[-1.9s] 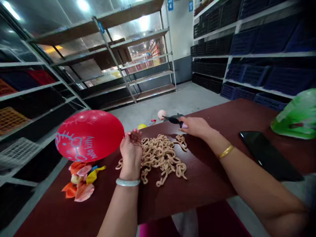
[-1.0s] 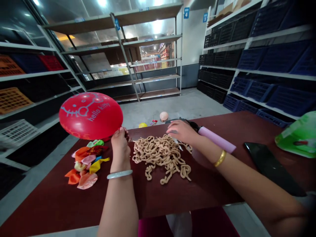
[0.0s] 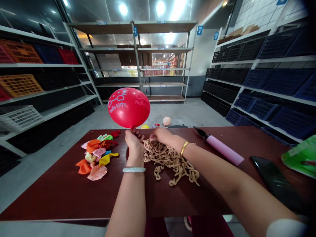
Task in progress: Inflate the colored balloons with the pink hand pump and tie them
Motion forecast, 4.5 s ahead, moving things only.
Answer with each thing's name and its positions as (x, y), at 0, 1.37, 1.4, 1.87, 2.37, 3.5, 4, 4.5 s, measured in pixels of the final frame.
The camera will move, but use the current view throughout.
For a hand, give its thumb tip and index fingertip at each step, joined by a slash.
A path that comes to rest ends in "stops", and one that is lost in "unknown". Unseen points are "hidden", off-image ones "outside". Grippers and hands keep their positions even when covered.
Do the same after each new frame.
red Hello Kitty balloon: (129, 108) (124, 113) (126, 114) (147, 107) (139, 107) (145, 101) (161, 110) (172, 110)
short tan balloon tie: hidden (160, 117) (158, 116) (149, 128) (150, 127) (148, 128) (157, 130) (169, 135)
left hand: (133, 128)/(133, 133) (143, 121)/(145, 128) (143, 121)/(145, 128) (149, 124)/(149, 127) (154, 125)/(154, 129) (151, 126)/(149, 129) (158, 129)/(160, 133) (169, 135)/(171, 136)
right hand: (153, 139)/(151, 140) (157, 110)/(157, 112) (156, 112)/(155, 114) (151, 130)/(152, 132) (146, 123)/(142, 123) (151, 126)/(150, 126) (159, 134)/(158, 136) (172, 132)/(172, 133)

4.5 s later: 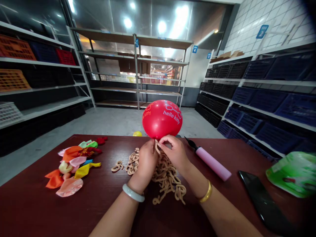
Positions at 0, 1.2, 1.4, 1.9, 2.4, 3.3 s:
red Hello Kitty balloon: (162, 120) (157, 121) (155, 121) (156, 117) (154, 116) (151, 114)

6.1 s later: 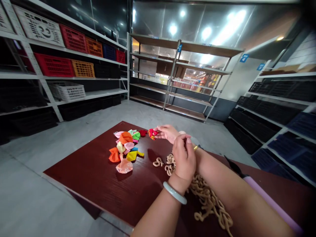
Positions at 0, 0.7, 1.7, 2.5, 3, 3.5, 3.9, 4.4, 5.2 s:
pink hand pump with black nozzle: hidden hidden (258, 190) (226, 170) (226, 170) (225, 171) (226, 171) (225, 171) (228, 171)
red balloon with gold pattern: (153, 134) (210, 150) (198, 144) (192, 144) (201, 146) (200, 143) (206, 150) (197, 148) (204, 151)
left hand: (188, 140)/(190, 138) (197, 147)/(201, 147) (195, 140)/(200, 139) (191, 140)/(196, 139) (200, 144)/(203, 145) (197, 143)/(200, 140) (206, 147)/(208, 151) (195, 141)/(203, 142) (209, 149)/(212, 150)
right hand: (161, 127)/(162, 131) (215, 154)/(213, 145) (239, 173)/(247, 169) (218, 172)/(218, 159) (219, 173)/(218, 159) (218, 175)/(217, 163) stops

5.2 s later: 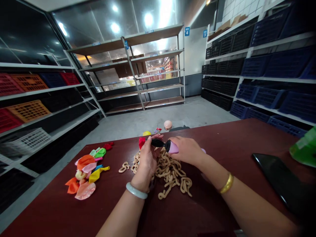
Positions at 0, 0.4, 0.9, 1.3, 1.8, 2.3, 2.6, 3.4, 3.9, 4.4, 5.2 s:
pink hand pump with black nozzle: (174, 147) (176, 143) (176, 145) (179, 147) (177, 142) (172, 148) (173, 147) (167, 148) (172, 146) (170, 148) (168, 151)
red balloon with gold pattern: (142, 142) (144, 134) (144, 139) (151, 144) (149, 133) (142, 138) (141, 141) (131, 142) (102, 139) (132, 132) (102, 142)
left hand: (151, 137)/(158, 135) (149, 138)/(154, 142) (149, 140)/(149, 134) (157, 144)/(156, 140) (157, 140)/(159, 144) (146, 136)/(149, 136) (152, 138)/(155, 137) (137, 135)/(142, 138) (112, 135)/(118, 138) (148, 136)/(149, 138) (124, 137)/(126, 141)
right hand: (171, 154)/(170, 143) (171, 147)/(172, 134) (173, 150)/(173, 139) (176, 153)/(174, 142) (173, 147)/(174, 135) (169, 153)/(170, 142) (170, 152)/(170, 141) (167, 155)/(169, 143) (174, 152)/(176, 144) (169, 153)/(173, 146) (169, 157)/(174, 149)

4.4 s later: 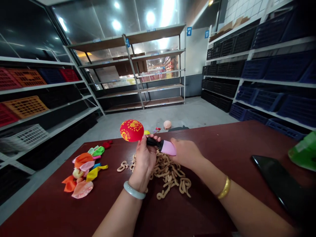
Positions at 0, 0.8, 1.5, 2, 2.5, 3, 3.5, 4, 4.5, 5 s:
red balloon with gold pattern: (132, 130) (101, 140) (97, 140) (113, 139) (122, 136) (100, 141) (124, 136) (89, 142) (127, 135) (98, 137)
left hand: (148, 135)/(149, 137) (124, 136)/(125, 139) (121, 136)/(121, 139) (137, 137)/(136, 140) (145, 137)/(144, 141) (125, 136)/(127, 139) (147, 139)/(148, 142) (115, 136)/(118, 138) (150, 139)/(150, 143) (125, 134)/(125, 138)
right hand: (169, 153)/(172, 146) (168, 157)/(173, 149) (168, 158)/(171, 148) (173, 158)/(177, 150) (168, 155)/(172, 148) (173, 153)/(176, 146) (169, 156)/(171, 150) (172, 154)/(175, 148) (171, 156)/(172, 150) (170, 157)/(174, 150)

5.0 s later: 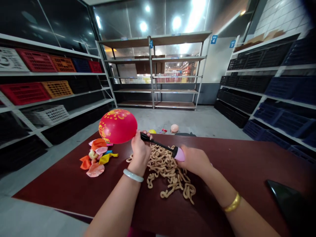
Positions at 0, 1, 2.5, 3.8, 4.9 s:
red balloon with gold pattern: (118, 126) (129, 126) (111, 126) (110, 125) (112, 129)
left hand: (140, 129)/(140, 132) (152, 133)/(151, 135) (135, 129)/(136, 131) (138, 129)/(138, 132) (140, 129)/(141, 133)

